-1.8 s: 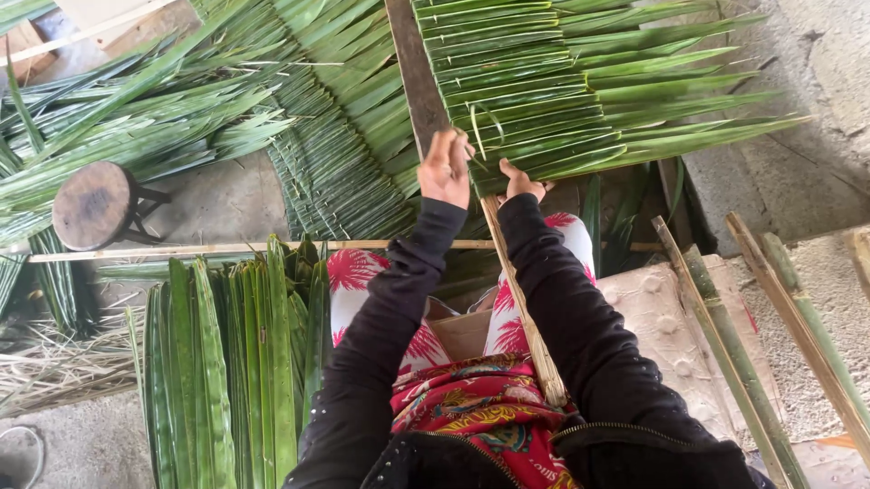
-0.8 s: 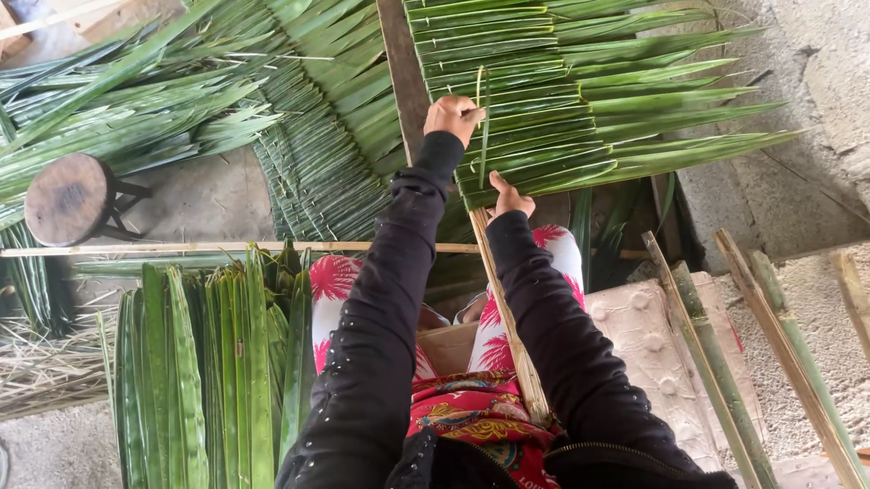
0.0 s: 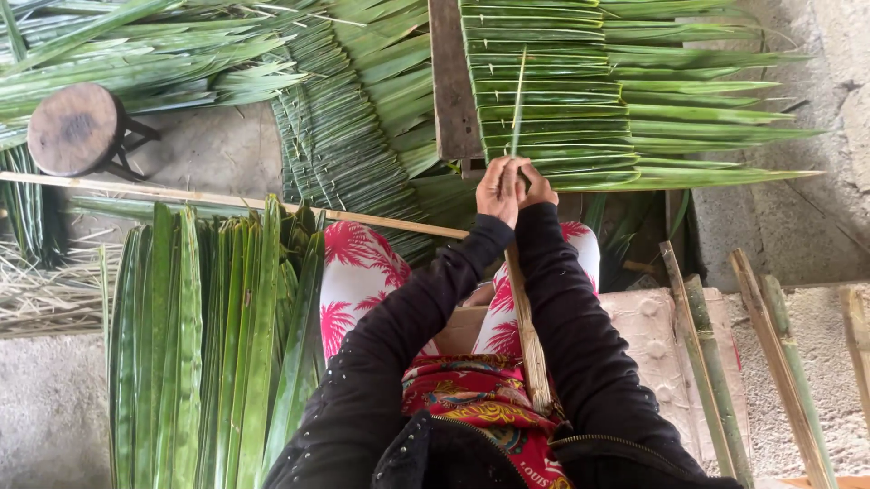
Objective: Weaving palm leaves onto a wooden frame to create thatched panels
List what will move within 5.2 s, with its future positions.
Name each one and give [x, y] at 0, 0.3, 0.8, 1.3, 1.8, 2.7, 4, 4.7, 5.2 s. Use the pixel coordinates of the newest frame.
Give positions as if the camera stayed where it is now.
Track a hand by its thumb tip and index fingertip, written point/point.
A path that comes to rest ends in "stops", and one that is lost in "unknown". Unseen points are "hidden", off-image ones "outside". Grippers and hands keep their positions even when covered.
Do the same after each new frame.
palm thatch panel on a bamboo slat: [557, 88] [553, 101] [540, 92] [476, 117] [473, 155] [509, 50] outside stops
thin green stitching strip: [518, 111] [509, 151] [526, 168] [537, 193] [482, 93] stops
left hand: [512, 160]/[527, 156] [511, 203]/[523, 206] [519, 223]/[534, 228] [516, 220]/[516, 207] [481, 270]/[479, 269] [483, 274]/[483, 278] unknown
right hand: [518, 156]/[538, 181] [519, 158]/[537, 186] [520, 161]/[535, 190] [531, 170]/[509, 202] [524, 245]/[507, 274] [491, 177]/[479, 200] [529, 234]/[537, 213] [513, 215]/[515, 209] [523, 225]/[516, 219]

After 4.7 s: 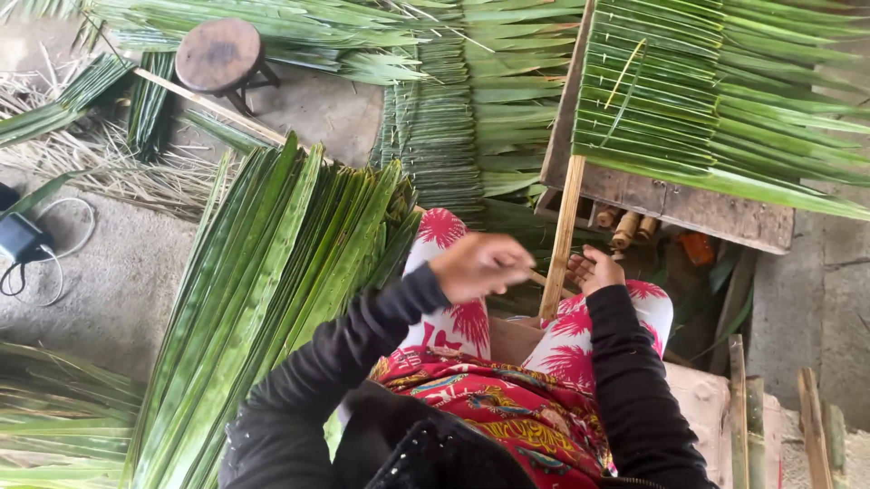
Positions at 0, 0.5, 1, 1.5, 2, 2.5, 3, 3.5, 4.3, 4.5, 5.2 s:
left hand: [529, 279]/[535, 265] [501, 229]/[504, 229] [498, 231]/[501, 231] [496, 229]/[499, 230] [497, 234]/[499, 235] [492, 232]/[493, 231] [300, 188]/[296, 183] [274, 238]/[270, 247] [252, 238]/[240, 249] [254, 246]/[255, 261] [241, 241]/[241, 244]
right hand: [583, 250]/[584, 246] [590, 262]/[585, 255] [582, 260]/[588, 262] [577, 264]/[584, 257] [574, 259]/[584, 259] [582, 240]/[566, 250] [565, 249]/[565, 248] stops

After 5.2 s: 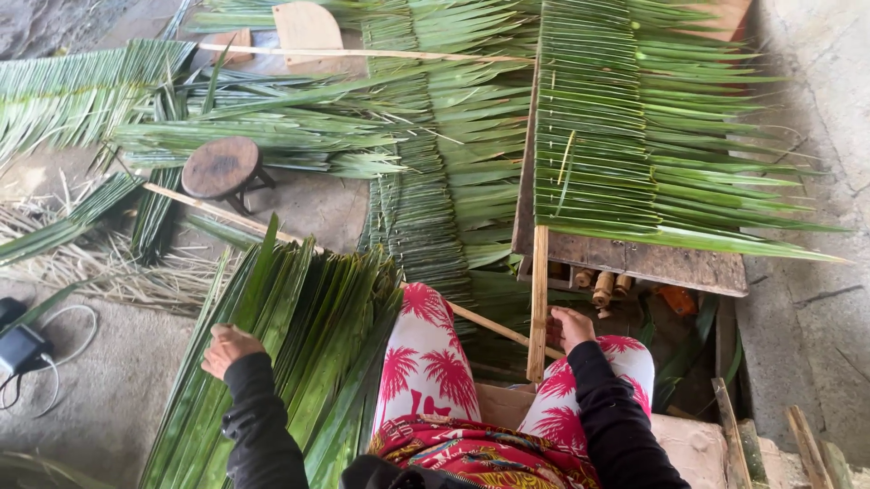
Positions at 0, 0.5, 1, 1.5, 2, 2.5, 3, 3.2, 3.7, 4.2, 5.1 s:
long dark green palm leaf: [234, 333] [260, 338] [281, 345] [307, 353] [292, 374] [241, 402] [288, 356] stops
long green palm leaf: hidden hidden hidden hidden hidden hidden hidden hidden [198, 421] [175, 407] [197, 415]
left hand: [233, 331]/[233, 334] [285, 272]/[284, 265] [359, 283]/[337, 252] [391, 297]/[375, 265] [355, 277]/[345, 265] [306, 312]/[272, 304] [256, 337]/[256, 337] [247, 362]/[247, 361] [244, 346]/[246, 352] [212, 331]/[210, 320] [245, 343]/[222, 327]
right hand: [549, 309]/[550, 307] [567, 309]/[569, 305] [567, 306]/[568, 301] [576, 299]/[577, 293] [579, 302]/[578, 295] [572, 305]/[572, 299] [564, 308]/[563, 301] [563, 307]/[563, 302] [566, 306]/[567, 302] [567, 306]/[568, 303] [567, 318]/[573, 311]

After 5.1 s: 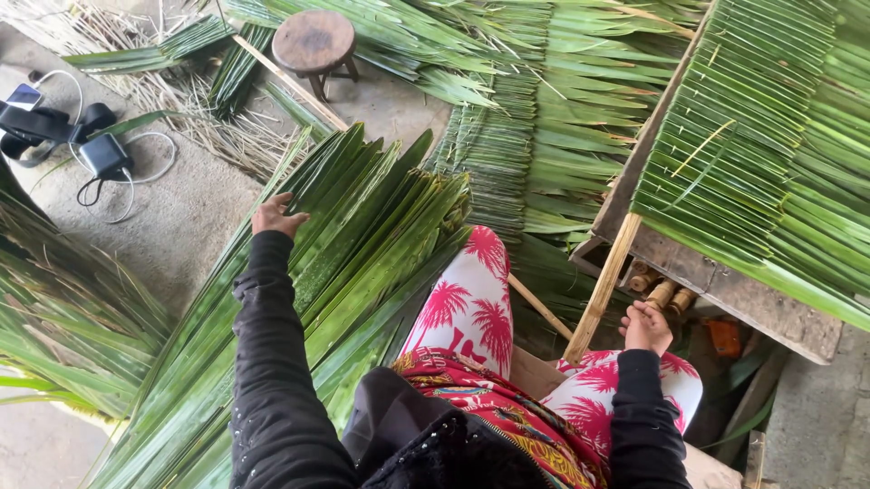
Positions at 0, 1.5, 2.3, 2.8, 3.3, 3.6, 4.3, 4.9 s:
long green palm leaf: [252, 265] [257, 255] [422, 338] [409, 339] [410, 330] [411, 325] stops
left hand: [310, 216]/[292, 193] [309, 207]/[301, 203] [488, 289]/[491, 277] [433, 225]/[424, 206] [374, 227]/[347, 198] [373, 225]/[363, 214] [367, 230]/[360, 227] [364, 228]/[361, 227]
right hand: [627, 306]/[635, 302] [628, 306]/[636, 301] [552, 277]/[532, 254] [536, 285]/[521, 269] stops

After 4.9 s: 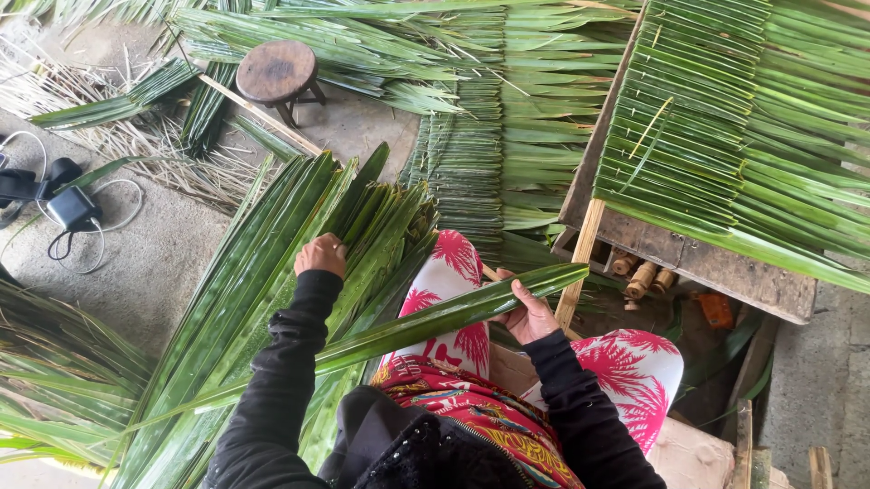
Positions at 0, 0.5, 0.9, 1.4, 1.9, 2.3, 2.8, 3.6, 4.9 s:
long green palm leaf: [394, 334] [393, 334] [388, 329] [403, 312] [376, 299] [378, 297] [409, 291] [406, 295] [403, 259]
long green palm leaf: [307, 272] [304, 267] [316, 247] [292, 132] [336, 265] [353, 272] [395, 268] [399, 274] [403, 229]
left hand: [342, 249]/[340, 249] [340, 241]/[338, 241] [362, 168]/[355, 161] [512, 47]/[496, 49] [542, 248]/[538, 251] [551, 252]/[548, 251] [480, 260]/[489, 248] [485, 262]/[492, 249] [435, 207]/[424, 196]
right hand: [514, 283]/[499, 272] [513, 282]/[498, 272] [517, 279]/[502, 267] [524, 276]/[512, 262] [518, 274]/[520, 269] [535, 269]/[529, 269] [539, 265]/[534, 264] [534, 265]/[535, 265] [558, 267]/[553, 264]

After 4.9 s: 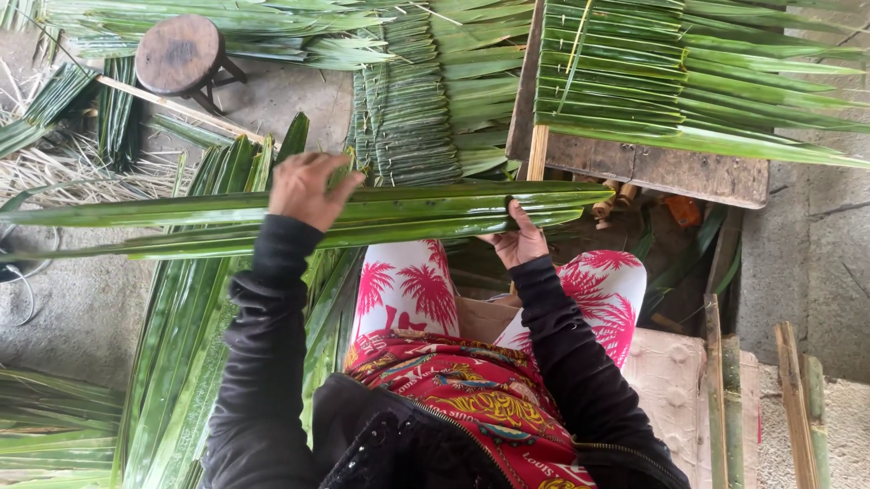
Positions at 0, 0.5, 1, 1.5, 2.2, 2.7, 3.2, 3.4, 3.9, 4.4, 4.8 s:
long green palm leaf: [353, 235] [360, 270] [372, 259] [375, 259] [372, 258] [375, 267] [385, 255] [379, 223] [470, 181] [473, 189] [487, 185]
long green palm leaf: [340, 205] [357, 251] [365, 242] [351, 246] [347, 247] [357, 255] [365, 242] [371, 204] [462, 165] [466, 175] [481, 173]
left hand: [363, 174]/[351, 164] [442, 227]/[446, 203] [438, 224]/[442, 204] [408, 232]/[414, 210] [408, 235]/[415, 214] [411, 245]/[417, 219] [423, 238]/[429, 210] [458, 229]/[458, 187] [512, 204]/[524, 165] [520, 207]/[526, 174] [525, 200]/[532, 168]
right hand: [514, 207]/[509, 205] [495, 209]/[495, 203] [491, 210]/[493, 207] [501, 207]/[507, 203] [496, 213]/[504, 209] [499, 210]/[505, 195] [512, 205]/[514, 196] [549, 195]/[545, 188] [599, 189]/[594, 195] [607, 182]/[603, 191] [616, 173]/[604, 189]

